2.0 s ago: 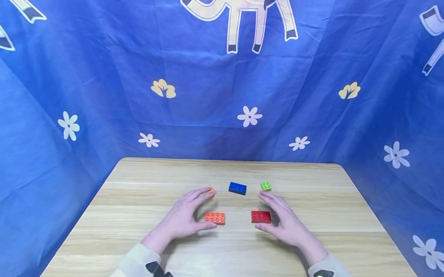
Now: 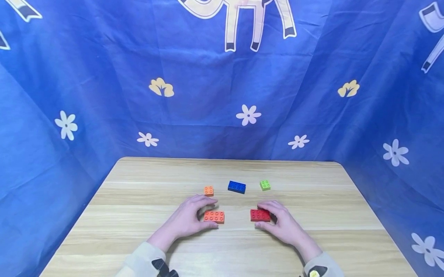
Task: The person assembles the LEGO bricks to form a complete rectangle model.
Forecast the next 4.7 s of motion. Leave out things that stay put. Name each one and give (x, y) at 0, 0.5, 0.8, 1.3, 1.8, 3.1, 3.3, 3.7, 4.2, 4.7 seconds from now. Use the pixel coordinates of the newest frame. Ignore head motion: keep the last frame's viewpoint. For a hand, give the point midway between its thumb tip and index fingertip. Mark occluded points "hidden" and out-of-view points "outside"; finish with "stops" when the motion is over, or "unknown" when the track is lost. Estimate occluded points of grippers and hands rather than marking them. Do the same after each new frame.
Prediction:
long orange LEGO brick: (214, 217) (214, 217) (215, 217) (215, 217) (216, 216) (220, 215) (221, 215) (222, 215) stops
long red LEGO brick: (260, 215) (260, 215) (260, 215) (260, 215) (259, 215) (253, 214) (252, 214) (250, 214) (248, 214) (246, 214)
left hand: (205, 214) (206, 218) (206, 219) (206, 219) (207, 218) (211, 217) (212, 217) (214, 216) stops
right hand: (245, 216) (245, 215) (244, 216) (244, 216) (243, 216) (236, 216) (235, 216) (233, 215) (232, 216) (229, 216)

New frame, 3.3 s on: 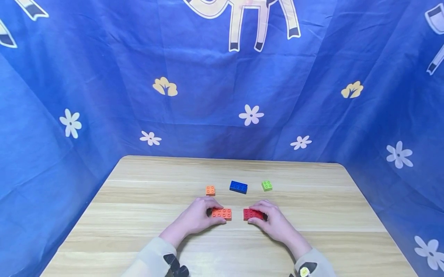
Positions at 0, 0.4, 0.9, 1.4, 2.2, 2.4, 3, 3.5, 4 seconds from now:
right hand: (236, 215) (234, 215) (233, 215) (231, 216) (230, 215) (231, 212) (233, 199) (230, 190) (229, 187)

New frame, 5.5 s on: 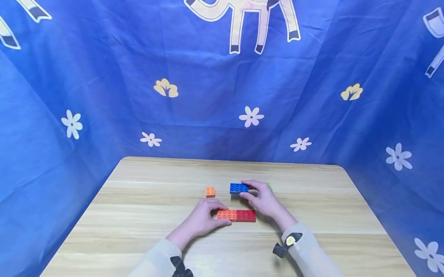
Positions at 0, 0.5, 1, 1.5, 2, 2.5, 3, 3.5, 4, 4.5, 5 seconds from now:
long blue LEGO brick: (239, 189) (239, 193) (238, 201) (237, 207) (237, 210) (237, 212) stops
right hand: (229, 189) (228, 194) (227, 203) (226, 209) (225, 212) (225, 214) stops

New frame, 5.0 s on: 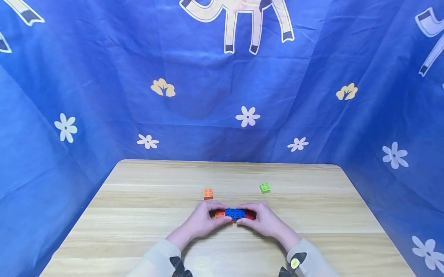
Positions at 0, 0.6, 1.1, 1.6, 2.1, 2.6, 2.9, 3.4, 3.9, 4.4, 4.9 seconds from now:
right hand: (223, 216) (229, 213) (239, 202) (248, 193) (252, 187) (253, 187) (252, 187) (251, 190) (251, 188) (249, 192) (246, 196)

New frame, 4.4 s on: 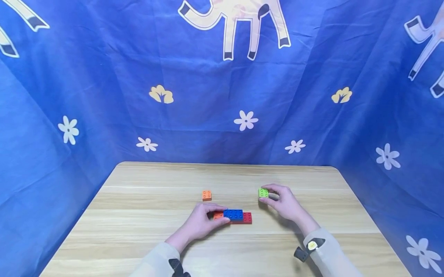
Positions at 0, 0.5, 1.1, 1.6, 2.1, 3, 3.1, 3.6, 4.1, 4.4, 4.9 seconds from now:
small green LEGO brick: (264, 193) (261, 197) (258, 203) (255, 207) (252, 210) (249, 214) stops
right hand: (249, 194) (246, 199) (243, 205) (240, 210) (238, 213) (234, 216) stops

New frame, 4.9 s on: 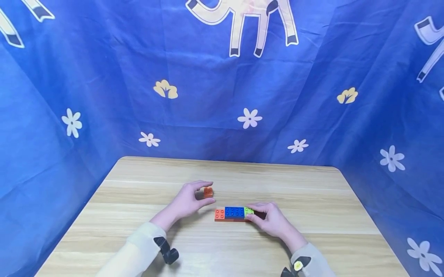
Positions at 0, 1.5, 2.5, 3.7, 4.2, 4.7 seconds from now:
small orange LEGO brick: (208, 192) (208, 191) (215, 198) (220, 211) stops
left hand: (202, 192) (200, 191) (207, 200) (212, 212) stops

